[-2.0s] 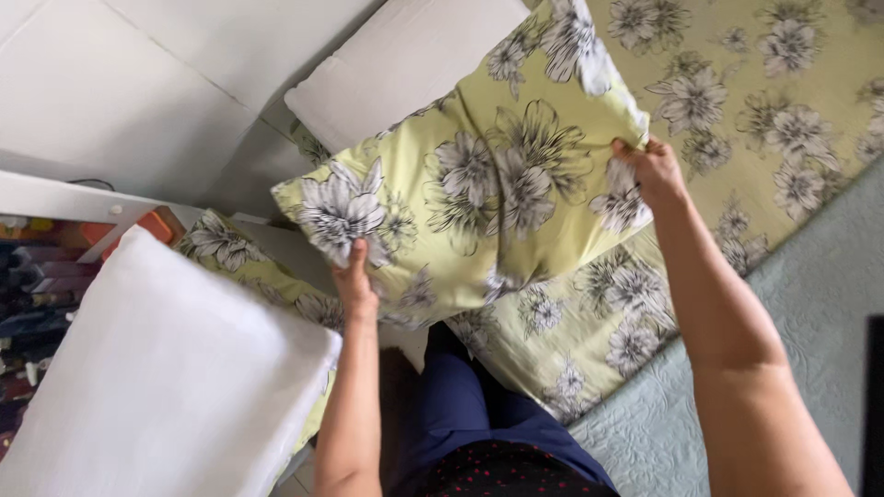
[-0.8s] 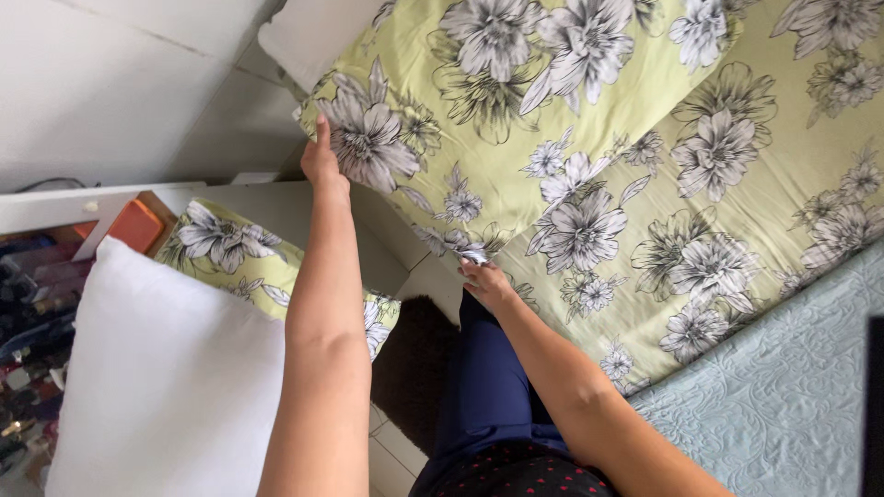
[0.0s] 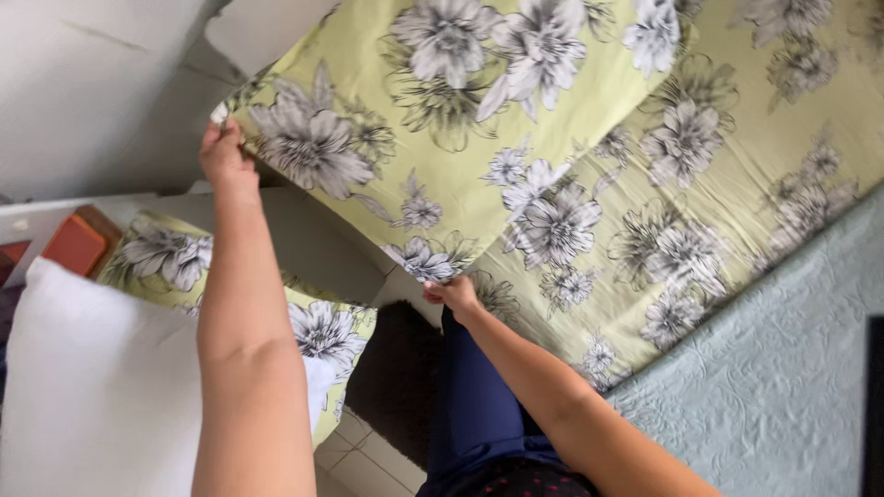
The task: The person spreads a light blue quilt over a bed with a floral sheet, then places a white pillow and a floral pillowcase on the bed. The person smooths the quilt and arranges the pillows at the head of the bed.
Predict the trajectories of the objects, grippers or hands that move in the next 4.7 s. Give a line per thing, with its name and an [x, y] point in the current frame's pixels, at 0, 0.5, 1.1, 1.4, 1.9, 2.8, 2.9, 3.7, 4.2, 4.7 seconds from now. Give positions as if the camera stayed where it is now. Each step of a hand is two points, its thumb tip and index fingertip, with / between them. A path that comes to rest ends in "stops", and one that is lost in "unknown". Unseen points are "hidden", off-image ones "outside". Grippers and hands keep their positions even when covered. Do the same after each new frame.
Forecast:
yellow-green floral pillow: [456, 97] [441, 128] [439, 152] [442, 175] [455, 162] [482, 125] [492, 125] [545, 65] stops
white pillow: [117, 393] [117, 393] [117, 393] [117, 393] [117, 393] [117, 393] [117, 393] [117, 393] [137, 391] [97, 493]
left hand: [233, 118]/[224, 111] [429, 151]/[422, 110] [405, 80]/[341, 40] outside outside [312, 186]/[294, 158] [301, 194]/[287, 167] [319, 309]/[279, 282] [126, 403]/[118, 406] [83, 429]/[110, 400]
right hand: [426, 284]/[428, 288] [496, 171]/[502, 138] [629, 82]/[633, 83] [620, 95]/[602, 97] [671, 106]/[666, 109] [476, 283]/[488, 271] [460, 291]/[473, 274] [446, 285]/[453, 258] [300, 246]/[345, 198] [316, 326]/[353, 265]

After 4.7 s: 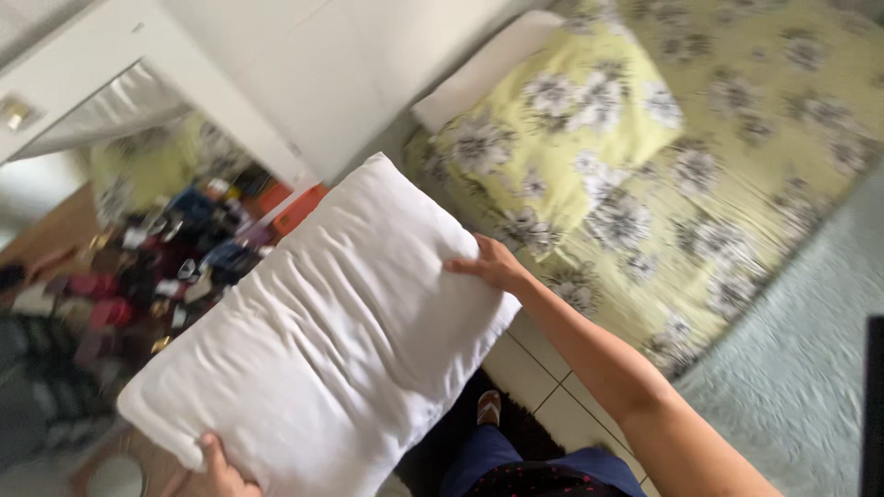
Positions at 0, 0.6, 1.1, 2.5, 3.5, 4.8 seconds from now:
white pillow: [325, 345] [814, 398] outside outside outside outside
left hand: [209, 425]/[215, 423] [472, 314]/[448, 305] [705, 339]/[655, 316] outside outside outside
right hand: [450, 266]/[462, 243] [850, 398]/[847, 362] outside outside outside outside

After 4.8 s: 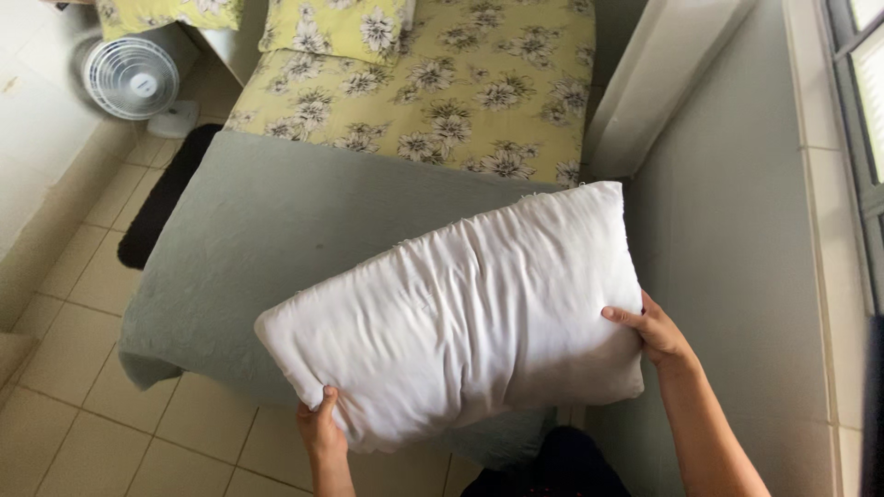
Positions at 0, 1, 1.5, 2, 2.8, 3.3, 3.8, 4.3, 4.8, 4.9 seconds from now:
white pillow: [463, 318] [504, 194] [496, 153] [509, 72] [539, 21] [527, 4] [524, 18] outside stops
left hand: [332, 388]/[314, 374] [438, 229]/[414, 243] [444, 136]/[420, 154] [463, 22]/[442, 43] outside outside [496, 25]/[487, 30] [471, 44]/[443, 39] [456, 91]/[424, 93] [456, 93]/[424, 96]
right hand: [607, 315]/[618, 285] [623, 110]/[614, 109] [606, 64]/[600, 78] outside/[594, 10] outside outside/[598, 1] outside [496, 14]/outside [467, 47]/[441, 19] [463, 50]/[437, 22]

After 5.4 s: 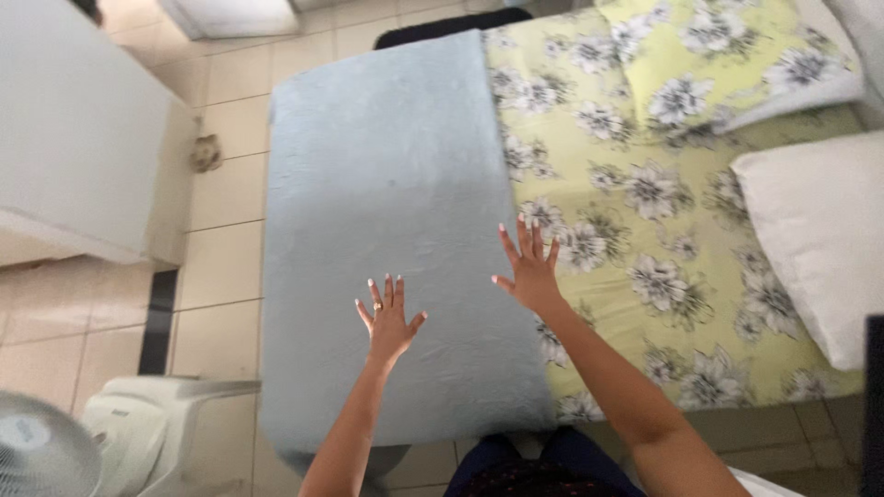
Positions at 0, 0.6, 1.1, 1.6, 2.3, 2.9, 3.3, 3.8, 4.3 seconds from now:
left hand: [427, 313]/[397, 279] [314, 269]/[274, 236] [193, 274]/[154, 238] [182, 271]/[153, 229] [183, 221]/[169, 175] [199, 80]/[192, 37] [220, 15]/outside outside outside
right hand: [493, 278]/[501, 229] [337, 254]/[336, 194] [207, 266]/[200, 209] [179, 267]/[173, 214] [193, 237]/[184, 189] [225, 92]/[228, 44] [257, 30]/outside outside outside

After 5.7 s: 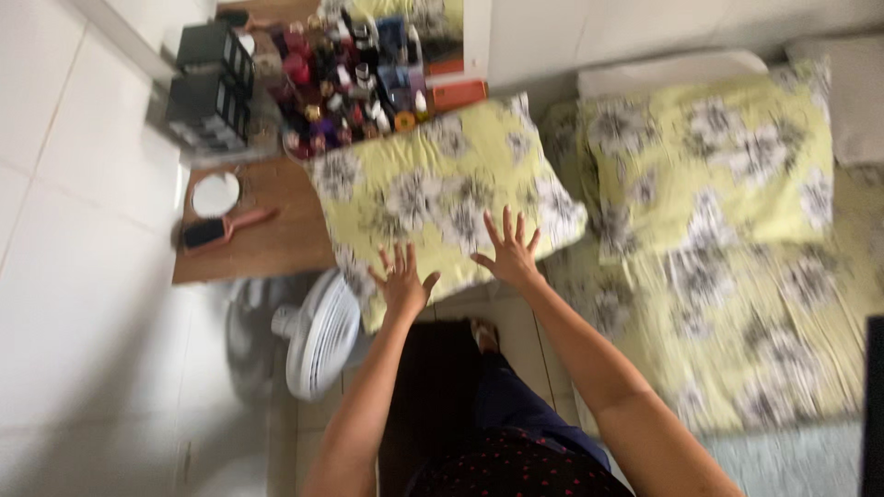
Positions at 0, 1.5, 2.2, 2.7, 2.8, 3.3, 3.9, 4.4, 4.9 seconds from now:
yellow-green floral pillow: [442, 200] [438, 234] [602, 367] outside outside outside outside outside outside
left hand: [438, 274]/[408, 244] [357, 259]/[339, 237] [465, 408]/[436, 354] outside outside outside outside outside outside
right hand: [471, 259]/[487, 215] [566, 227]/[579, 224] [831, 437]/[838, 400] outside outside outside outside outside outside

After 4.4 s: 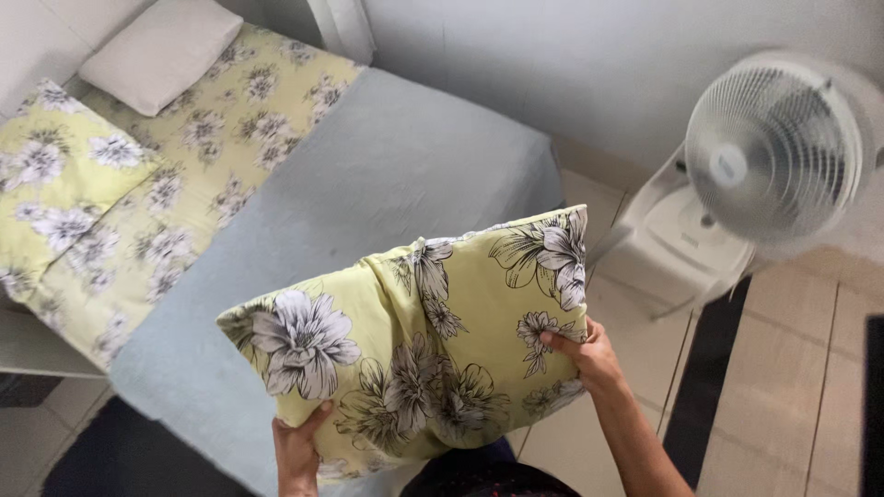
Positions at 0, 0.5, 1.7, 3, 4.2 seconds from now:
yellow-green floral pillow: [414, 345] [489, 220] [405, 1] outside [225, 23]
left hand: [329, 405]/[320, 386] [405, 283]/[389, 271] [333, 54]/[314, 60] [286, 45]/[281, 56] [175, 54]/[169, 59]
right hand: [546, 338]/[548, 317] [600, 205]/[597, 189] outside outside outside/[263, 4]

